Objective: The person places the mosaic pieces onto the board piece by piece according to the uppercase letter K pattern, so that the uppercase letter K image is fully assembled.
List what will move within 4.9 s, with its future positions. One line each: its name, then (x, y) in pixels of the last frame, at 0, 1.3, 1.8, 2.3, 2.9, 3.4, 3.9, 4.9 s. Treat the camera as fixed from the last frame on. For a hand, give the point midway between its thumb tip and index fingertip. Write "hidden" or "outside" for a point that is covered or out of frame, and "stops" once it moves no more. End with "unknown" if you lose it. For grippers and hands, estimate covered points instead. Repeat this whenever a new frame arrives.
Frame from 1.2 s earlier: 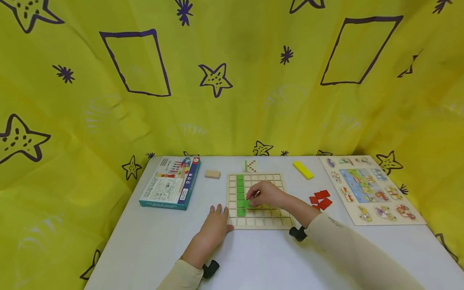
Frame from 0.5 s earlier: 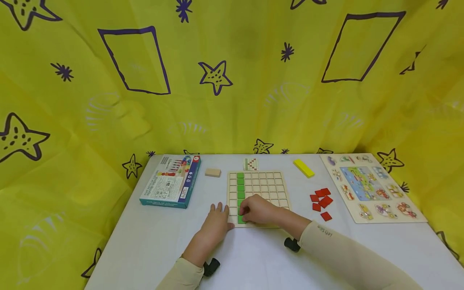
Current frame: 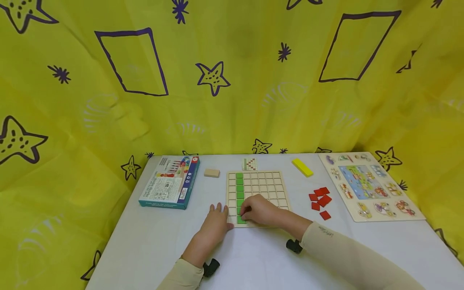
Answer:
red square tile: (324, 191) (324, 191) (324, 190) (326, 189) (311, 173) (274, 172) (252, 189) (248, 196)
right hand: (245, 218) (322, 185) (326, 190) (329, 192) (315, 173) (278, 172) (255, 188) (251, 195)

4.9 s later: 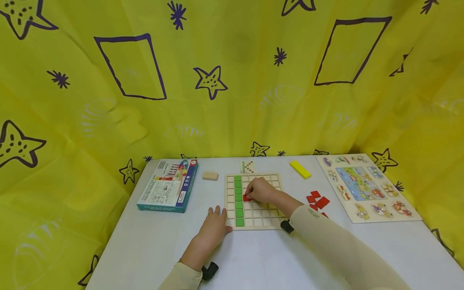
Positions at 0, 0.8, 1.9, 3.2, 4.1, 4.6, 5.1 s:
red square tile: (315, 194) (315, 194) (316, 194) (267, 181) (254, 190) stops
right hand: (249, 198) (283, 178) (319, 195) (271, 180) (257, 189) (259, 186) (292, 178)

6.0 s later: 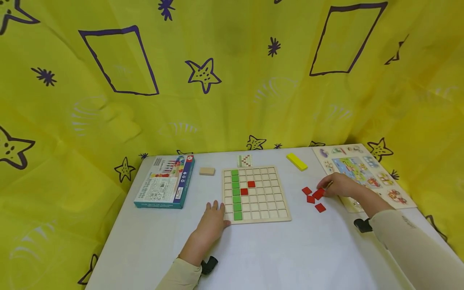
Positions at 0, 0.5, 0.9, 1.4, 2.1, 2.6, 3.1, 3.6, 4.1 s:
red square tile: (320, 192) (324, 192) (317, 175) (284, 164) (257, 174) stops
right hand: (325, 193) (327, 194) (318, 176) (286, 164) (260, 174) (259, 176) (260, 174) (283, 167) (307, 178)

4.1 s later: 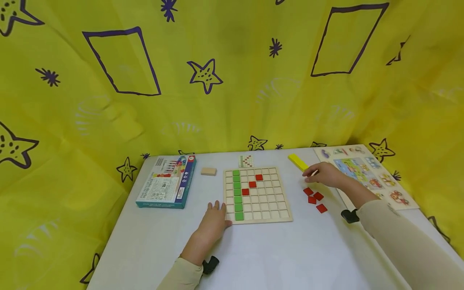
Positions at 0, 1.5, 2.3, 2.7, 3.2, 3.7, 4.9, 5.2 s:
red square tile: (308, 192) (295, 173) (266, 170) stops
right hand: (308, 179) (297, 173) (269, 169) (268, 170) (268, 171) (277, 166) (323, 200) (320, 199)

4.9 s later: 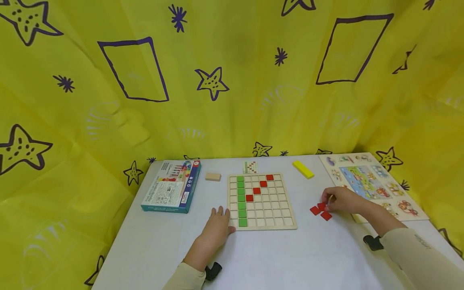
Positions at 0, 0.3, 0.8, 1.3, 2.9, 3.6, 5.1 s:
red square tile: (322, 206) (319, 206) (317, 203) (285, 196) (259, 205) stops
right hand: (328, 208) (324, 206) (321, 202) (289, 194) (262, 205) (273, 198) (314, 211)

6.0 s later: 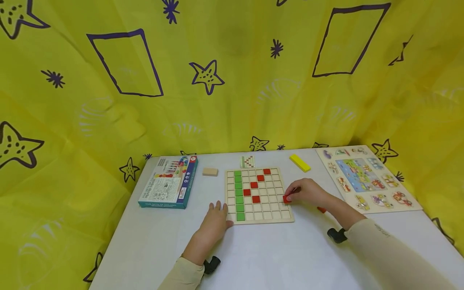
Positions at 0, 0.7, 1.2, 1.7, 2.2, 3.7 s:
red square tile: (287, 199) (266, 207) stops
red square tile: (322, 209) (322, 209) (322, 209) (322, 209) (322, 209) (313, 202)
right hand: (290, 198) (268, 206) (269, 207) (269, 205) (300, 191) (316, 202)

